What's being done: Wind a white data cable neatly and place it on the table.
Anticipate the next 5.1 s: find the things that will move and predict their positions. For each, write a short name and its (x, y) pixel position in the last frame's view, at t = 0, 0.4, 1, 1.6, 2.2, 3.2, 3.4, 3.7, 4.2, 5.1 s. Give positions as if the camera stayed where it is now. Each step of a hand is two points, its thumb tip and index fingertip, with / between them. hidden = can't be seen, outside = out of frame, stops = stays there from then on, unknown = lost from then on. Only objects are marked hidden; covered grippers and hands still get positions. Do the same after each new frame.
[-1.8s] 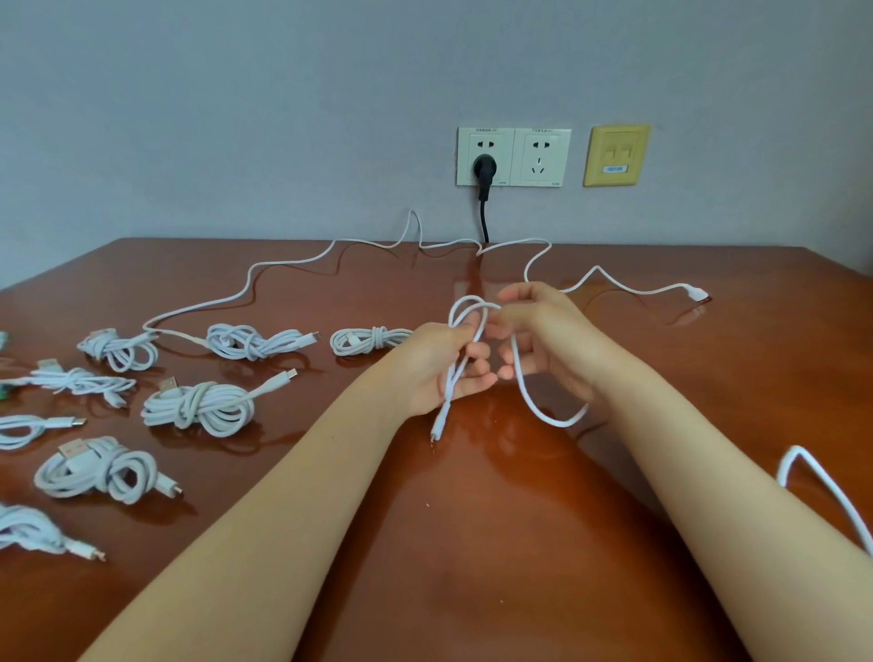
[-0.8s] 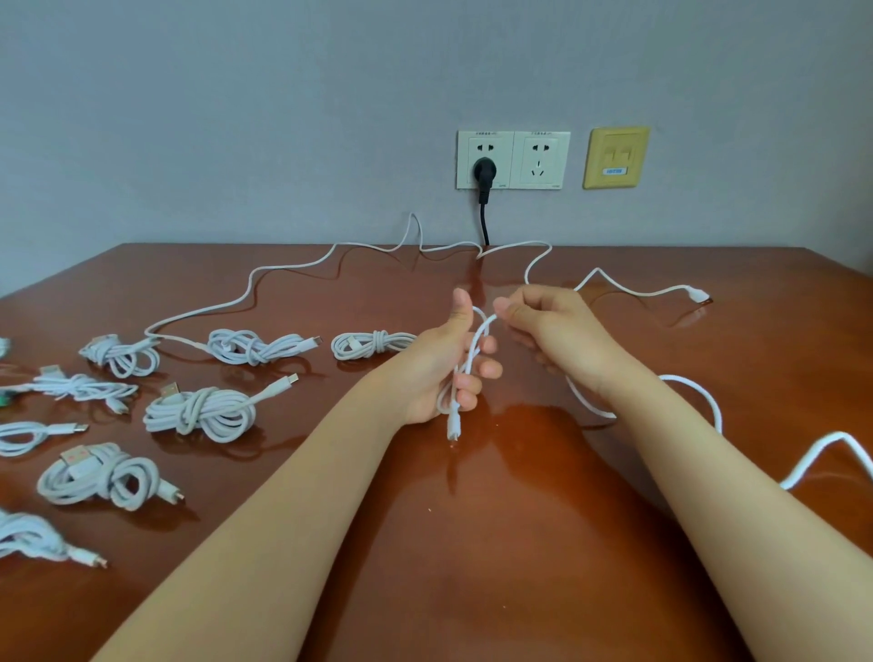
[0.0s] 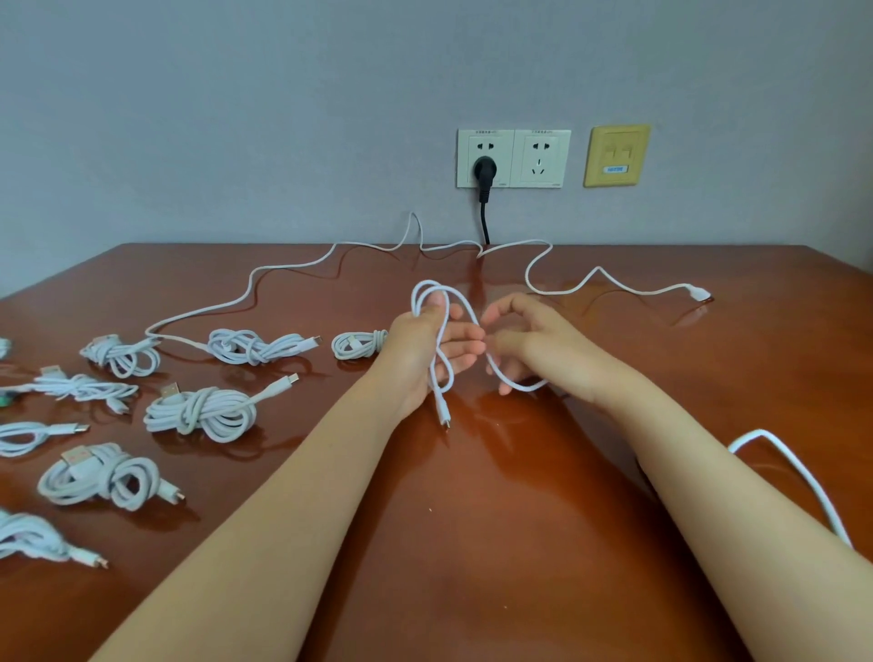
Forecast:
white data cable: (441, 334) (446, 337) (430, 325) (411, 327) (441, 367) (441, 356) (443, 356) (441, 353) (423, 348) (436, 341)
left hand: (441, 289)/(466, 316) (446, 295)/(488, 312) (420, 277)/(432, 301) (404, 276)/(419, 298) (457, 299)/(468, 339) (485, 355)/(469, 362) (491, 332)/(476, 365) (473, 316)/(465, 351) (452, 299)/(473, 329) (448, 292)/(461, 330)
right hand: (483, 343)/(483, 326) (481, 340)/(477, 344) (449, 368)/(462, 378) (464, 362)/(460, 375) (456, 360)/(483, 339) (463, 314)/(490, 344) (465, 312)/(496, 325) (473, 325)/(480, 333) (467, 344)/(478, 370) (447, 362)/(469, 372)

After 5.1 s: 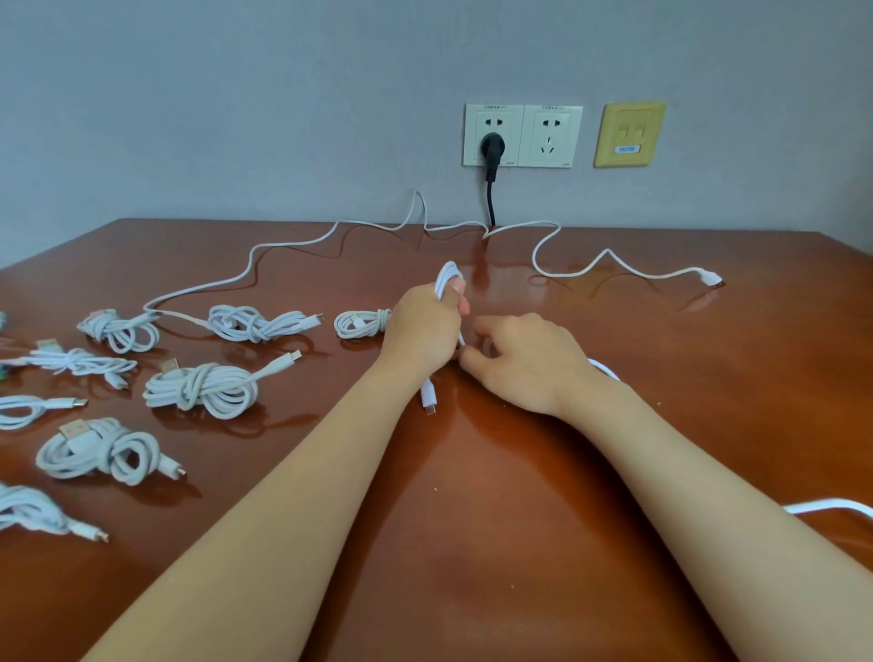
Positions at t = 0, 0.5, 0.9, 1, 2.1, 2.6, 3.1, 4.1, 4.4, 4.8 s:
white data cable: (442, 321) (445, 319) (421, 306) (417, 306) (429, 326) (425, 331) (441, 343) (440, 331) (429, 324) (434, 328)
left hand: (455, 270)/(468, 309) (439, 262)/(453, 287) (400, 243)/(424, 265) (401, 237)/(423, 261) (440, 260)/(449, 300) (433, 272)/(452, 307) (482, 290)/(479, 332) (469, 281)/(477, 314) (457, 269)/(479, 300) (459, 275)/(472, 306)
right hand: (453, 342)/(475, 353) (457, 329)/(460, 336) (439, 339)/(462, 363) (442, 333)/(475, 361) (451, 348)/(480, 324) (456, 348)/(475, 339) (474, 327)/(485, 318) (491, 305)/(488, 314) (491, 319)/(492, 341) (473, 331)/(478, 342)

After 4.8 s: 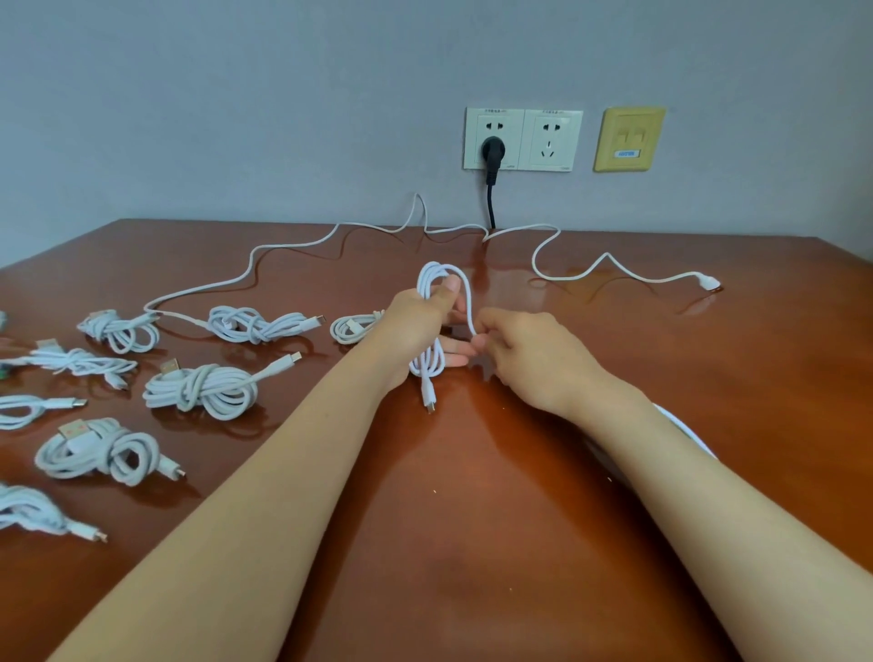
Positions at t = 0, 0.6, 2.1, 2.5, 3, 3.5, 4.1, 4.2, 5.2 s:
white data cable: (434, 330) (457, 324) (423, 300) (417, 307) (433, 341) (429, 327) (445, 343) (447, 340) (449, 309)
left hand: (459, 278)/(472, 308) (457, 261)/(471, 297) (418, 236)/(438, 268) (415, 241)/(431, 275) (472, 262)/(473, 333) (485, 262)/(462, 318) (497, 314)/(487, 346) (487, 309)/(487, 336) (472, 267)/(477, 304)
right hand: (473, 333)/(477, 344) (474, 327)/(479, 347) (439, 348)/(443, 362) (497, 356)/(505, 381) (452, 316)/(465, 316) (484, 310)/(488, 340) (484, 282)/(487, 286) (475, 280)/(493, 291) (467, 314)/(462, 340)

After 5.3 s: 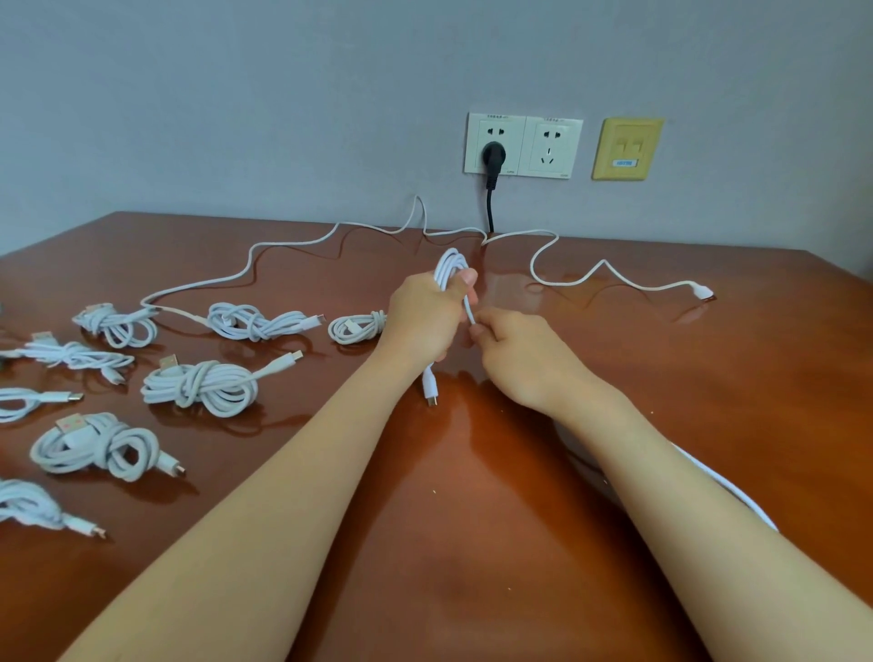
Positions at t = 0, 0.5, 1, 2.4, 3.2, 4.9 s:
white data cable: (445, 308) (426, 309) (399, 300) (426, 317) (430, 320) (447, 352)
left hand: (467, 263)/(475, 301) (422, 251)/(442, 273) (377, 233)/(399, 255) (449, 265)/(455, 297) (475, 240)/(462, 313) (503, 272)/(484, 349)
right hand: (469, 319)/(463, 338) (458, 320)/(445, 323) (447, 326)/(450, 338) (455, 340)/(444, 349) (488, 309)/(497, 342) (469, 320)/(487, 304)

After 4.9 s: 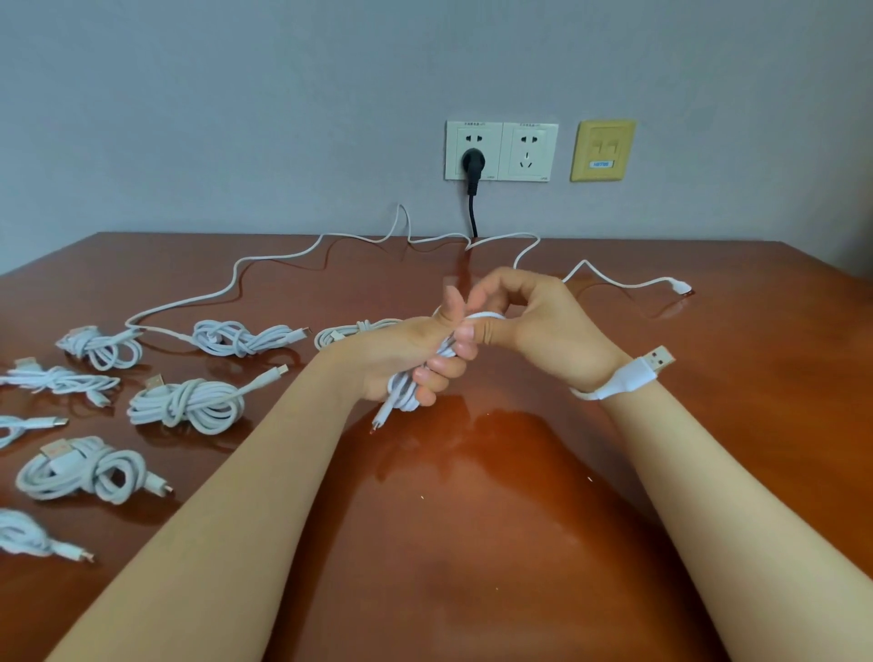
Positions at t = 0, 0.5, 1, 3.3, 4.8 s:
white data cable: (430, 359) (437, 369) (458, 366) (470, 284) (477, 359)
right hand: (450, 326)/(467, 310) (437, 302)/(469, 361) (470, 281)/(503, 340) (464, 304)/(449, 333) (475, 331)/(470, 326)

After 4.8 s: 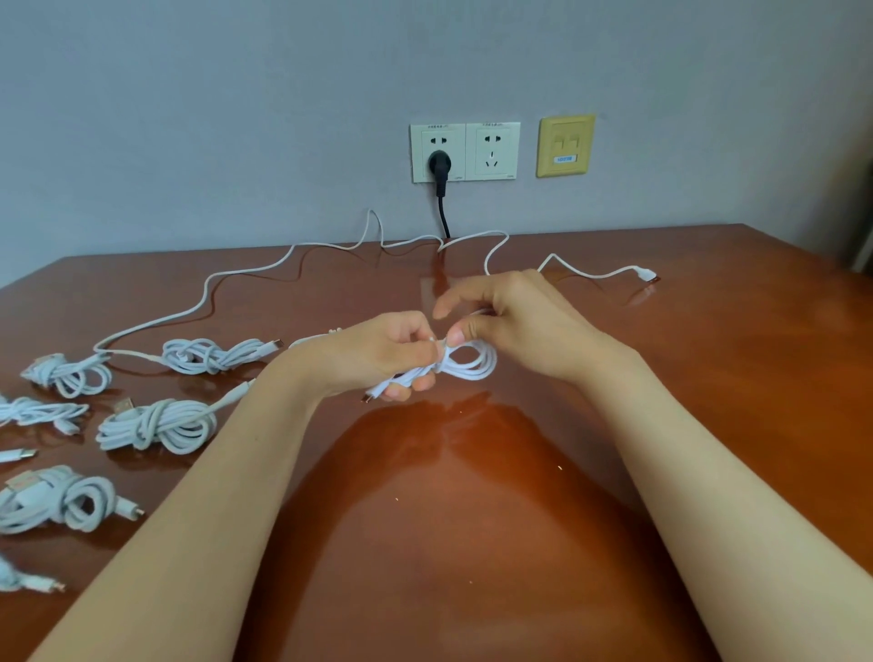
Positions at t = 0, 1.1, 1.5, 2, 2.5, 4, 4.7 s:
white data cable: (447, 359) (466, 297) (462, 294) (416, 292) (434, 294) (442, 292) (457, 291)
left hand: (442, 350)/(431, 355) (457, 288)/(457, 278) (470, 288)/(451, 283) (431, 281)/(405, 285) (445, 291)/(421, 289) (453, 296)/(465, 264) (472, 292)/(481, 264)
right hand: (444, 332)/(437, 327) (445, 321)/(439, 312) (443, 312)/(439, 314) (448, 321)/(432, 329) (473, 267)/(468, 269) (460, 284)/(456, 277) (464, 280)/(462, 274)

